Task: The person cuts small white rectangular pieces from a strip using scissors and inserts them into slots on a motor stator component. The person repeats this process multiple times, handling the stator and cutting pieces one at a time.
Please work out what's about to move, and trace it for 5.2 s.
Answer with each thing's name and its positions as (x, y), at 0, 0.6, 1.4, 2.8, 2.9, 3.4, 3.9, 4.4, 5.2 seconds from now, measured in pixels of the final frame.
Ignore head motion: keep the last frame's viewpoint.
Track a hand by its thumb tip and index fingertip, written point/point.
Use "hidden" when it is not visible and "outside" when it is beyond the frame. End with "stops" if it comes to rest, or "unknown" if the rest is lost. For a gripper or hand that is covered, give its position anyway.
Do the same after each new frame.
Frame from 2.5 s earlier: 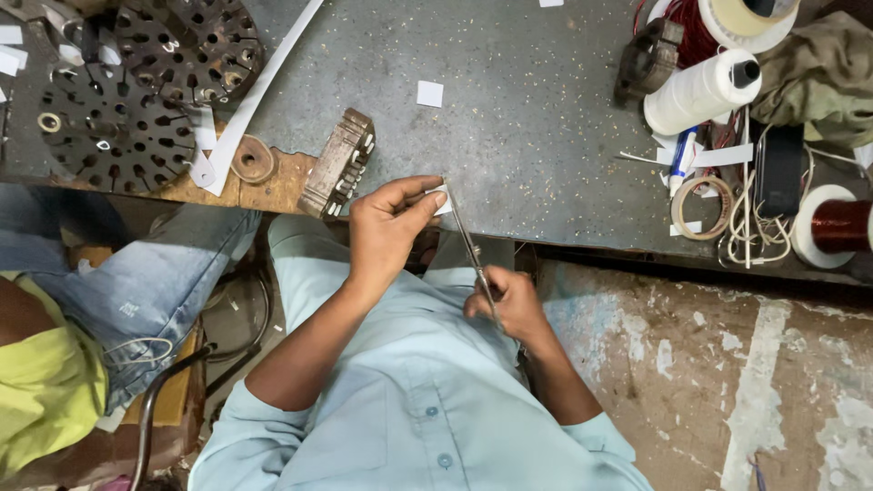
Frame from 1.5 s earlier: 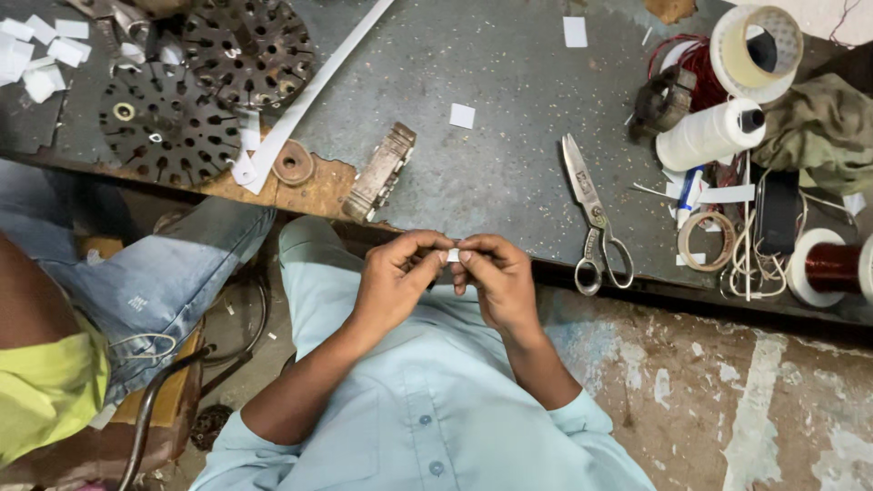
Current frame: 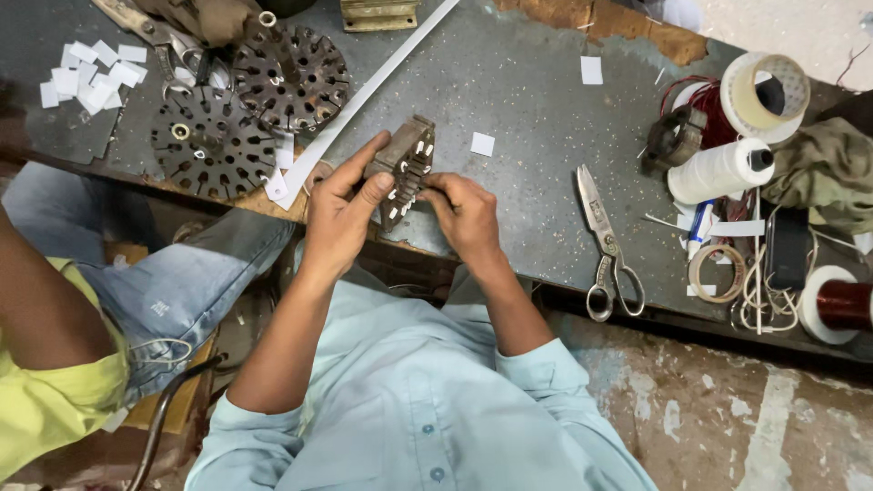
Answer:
metal scissors: (607, 243) (607, 243) (607, 243) (607, 243) (607, 243) (607, 243) (607, 243) (607, 243) (580, 289)
slotted metal motor stator: (401, 169) (401, 170) (405, 164) (403, 215) stops
small white insulation piece: hidden hidden hidden hidden hidden (446, 260) (458, 256) (490, 244) (523, 253)
small white insulation piece: (483, 143) (483, 143) (483, 143) (483, 143) (483, 143) (483, 143) (473, 156) (503, 252) (539, 254)
left hand: (389, 178)/(381, 138) (392, 174)/(382, 134) (410, 186)/(381, 136) (382, 113)/(386, 64) (405, 158)/(420, 115) (421, 280)/(442, 261) (451, 263)/(456, 249) (480, 246)/(486, 234) (517, 256)/(514, 254)

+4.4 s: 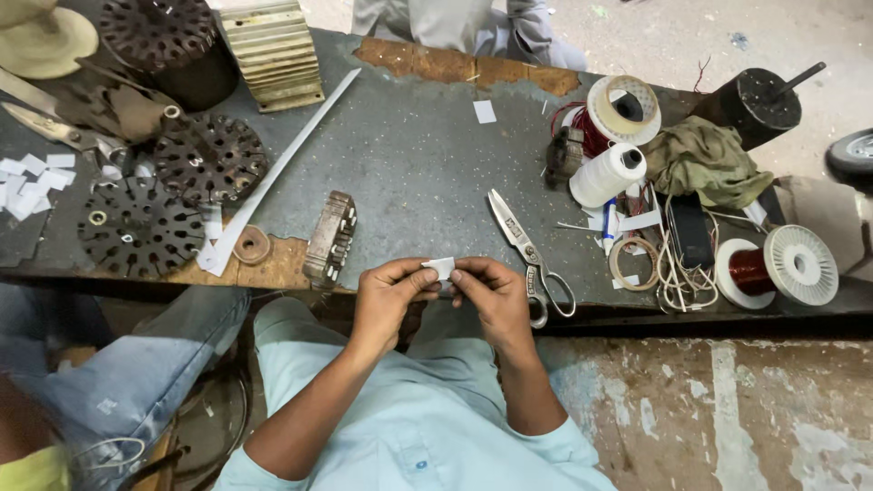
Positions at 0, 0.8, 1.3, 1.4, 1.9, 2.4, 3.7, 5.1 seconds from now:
metal scissors: (529, 255) (533, 296) (487, 327) (487, 328) (486, 330) (543, 270) (531, 236) (479, 329)
small white insulation piece: (438, 271) (466, 273) (465, 274) (464, 274) (466, 275) (449, 260) (460, 268) (467, 270)
small white insulation piece: (439, 266) (471, 263) (473, 266) (473, 265) (471, 269) (455, 236) stops
small white insulation piece: (484, 112) (484, 112) (484, 112) (484, 112) (484, 112) (484, 112) (490, 253) (478, 266)
left hand: (429, 274)/(433, 264) (461, 276)/(460, 275) (462, 276)/(458, 276) (461, 274)/(458, 275) (462, 275)/(458, 276) (444, 262)/(430, 223) (452, 267)/(456, 256) (461, 270)/(460, 267)
right hand: (460, 274)/(455, 265) (523, 347)/(533, 326) (468, 376)/(471, 366) (466, 378)/(471, 366) (472, 370)/(478, 369) (540, 310)/(553, 291) (502, 242)/(497, 233) (473, 373)/(475, 363)

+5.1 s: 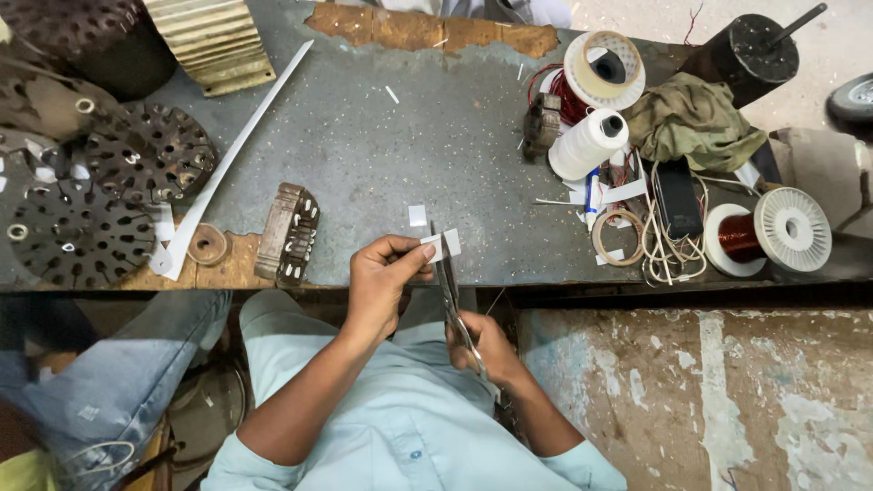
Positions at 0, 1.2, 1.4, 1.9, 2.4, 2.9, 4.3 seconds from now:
metal scissors: (453, 308) (448, 307) (447, 306) (476, 284) (473, 263) (489, 273) (560, 243)
long white insulation strip: (232, 153) (232, 153) (232, 153) (232, 153) (232, 153) (242, 122) (530, 250)
small white insulation piece: (432, 250) (427, 250) (425, 248) (404, 256) hidden hidden (424, 287)
small white insulation piece: (443, 244) (436, 245) (434, 243) (408, 193) stops
left hand: (426, 249)/(425, 246) (420, 249)/(419, 249) (419, 248)/(418, 247) (398, 259)/(381, 229) (206, 254)/(193, 241) (205, 212)/(205, 195) (416, 290)/(420, 283)
right hand: (448, 354)/(451, 343) (444, 350)/(450, 344) (443, 346)/(449, 343) (467, 322)/(470, 322) (458, 297)/(467, 300) (468, 304)/(477, 305) (509, 263)/(512, 259)

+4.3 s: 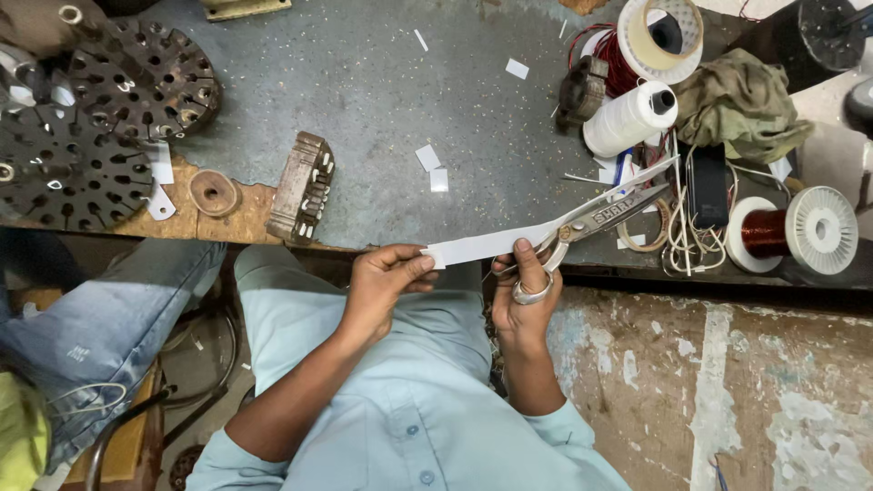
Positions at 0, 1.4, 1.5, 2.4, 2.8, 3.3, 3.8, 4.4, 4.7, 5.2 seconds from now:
metal scissors: (580, 225) (455, 298) (470, 289) (481, 305) (445, 309) (446, 306) (464, 236) (460, 316) (437, 301) (448, 298)
long white insulation strip: (548, 229) (537, 193) (537, 193) (518, 207) (525, 208) (515, 201) (509, 202) (504, 202) stops
small white insulation piece: (432, 258) (422, 247) (413, 232) (412, 257) (419, 258) (417, 257) (404, 263) (408, 252) (410, 253) (404, 241)
small white insulation piece: hidden hidden (420, 210) (412, 182) stops
left hand: (424, 260)/(429, 253) (416, 248)/(415, 242) (411, 239)/(404, 217) (406, 261)/(406, 257) (413, 261)/(411, 258) (412, 258)/(411, 255) (399, 259)/(403, 253) (401, 256)/(401, 248) (404, 254)/(403, 249) (401, 242)/(395, 226)
right hand: (525, 241)/(527, 237) (448, 335)/(451, 336) (452, 325)/(455, 321) (448, 329)/(459, 319) (440, 350)/(439, 338) (437, 341)/(442, 341) (443, 248)/(457, 241) (448, 350)/(450, 337) (429, 346)/(433, 335) (434, 335)/(439, 331)

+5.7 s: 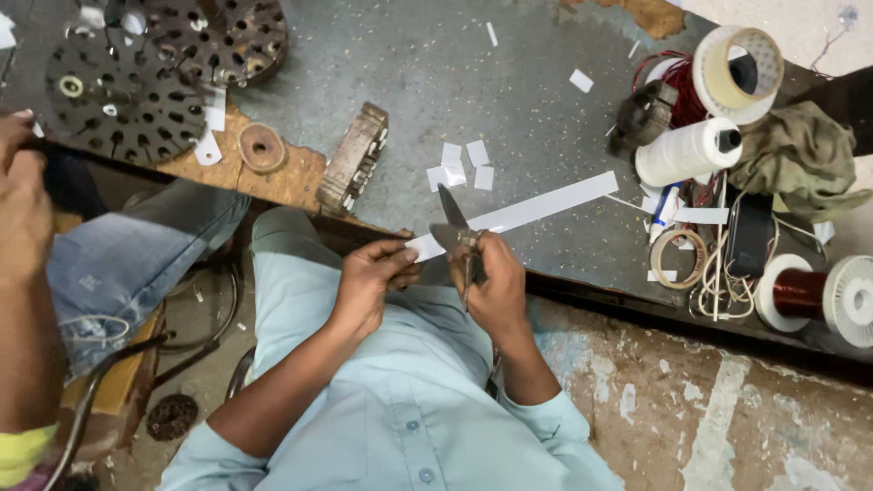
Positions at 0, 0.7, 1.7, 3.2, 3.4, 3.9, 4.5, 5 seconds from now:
metal scissors: (462, 243) (458, 302) (488, 233) (499, 285) (500, 242) (504, 284) (452, 295) (481, 286)
long white insulation strip: (516, 215) (540, 218) (530, 201) (524, 211) (524, 210) (510, 215) (518, 227) (519, 176)
small white insulation piece: (416, 251) (439, 250) (426, 252) (432, 225) (430, 252) (423, 246) (436, 247) (432, 225)
left hand: (415, 248)/(418, 240) (430, 250)/(430, 245) (422, 247)/(426, 241) (423, 232)/(411, 189) (426, 247)/(430, 235) (419, 245)/(419, 239) (432, 247)/(431, 245) (424, 231)/(414, 194)
right hand: (454, 254)/(470, 245) (442, 343)/(446, 333) (465, 242)/(479, 241) (456, 307)/(464, 300) (468, 242)/(481, 239) (458, 295)/(469, 293) (434, 337)/(440, 330) (452, 319)/(460, 315)

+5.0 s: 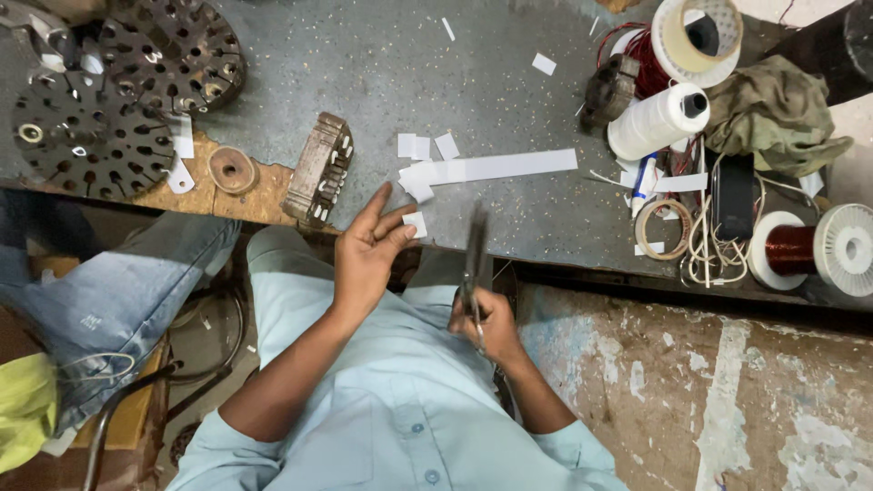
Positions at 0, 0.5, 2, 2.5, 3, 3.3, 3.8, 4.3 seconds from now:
metal scissors: (471, 280) (514, 146) (536, 174) stops
long white insulation strip: (494, 166) (494, 165) (564, 192) stops
small white insulation piece: (415, 225) (436, 268) (391, 263) (347, 262) (332, 214) hidden hidden hidden
small white insulation piece: hidden hidden (451, 200) (451, 200) (451, 200) (451, 200) (451, 200) (442, 217)
left hand: (407, 232)/(394, 196) (427, 269)/(432, 257) (377, 269)/(376, 257) (330, 261)/(330, 247) (303, 215)/(292, 186) (297, 214)/(286, 173) (278, 226)/(266, 176) (366, 273)/(362, 255)
right hand: (448, 316)/(455, 311) (505, 181)/(516, 162) (402, 268)/(396, 260) (355, 265)/(352, 251) (347, 217)/(345, 205) (347, 212)/(348, 201) (384, 223)/(382, 210) (441, 216)/(448, 210)

